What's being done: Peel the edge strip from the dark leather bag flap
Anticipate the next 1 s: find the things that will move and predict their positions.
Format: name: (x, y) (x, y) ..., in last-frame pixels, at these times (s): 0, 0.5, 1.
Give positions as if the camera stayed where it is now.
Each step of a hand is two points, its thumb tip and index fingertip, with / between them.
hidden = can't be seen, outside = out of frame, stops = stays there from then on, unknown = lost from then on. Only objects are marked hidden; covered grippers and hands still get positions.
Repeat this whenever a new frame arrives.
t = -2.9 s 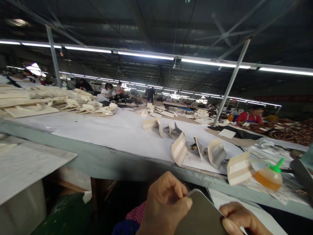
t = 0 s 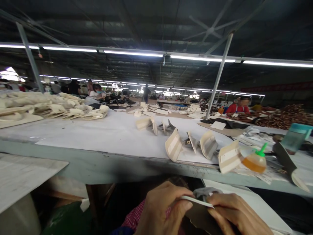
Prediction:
dark olive leather bag flap: (198, 212) (201, 219) (200, 220)
left hand: (186, 201)/(194, 199) (187, 198)/(196, 188) (187, 197)/(191, 192)

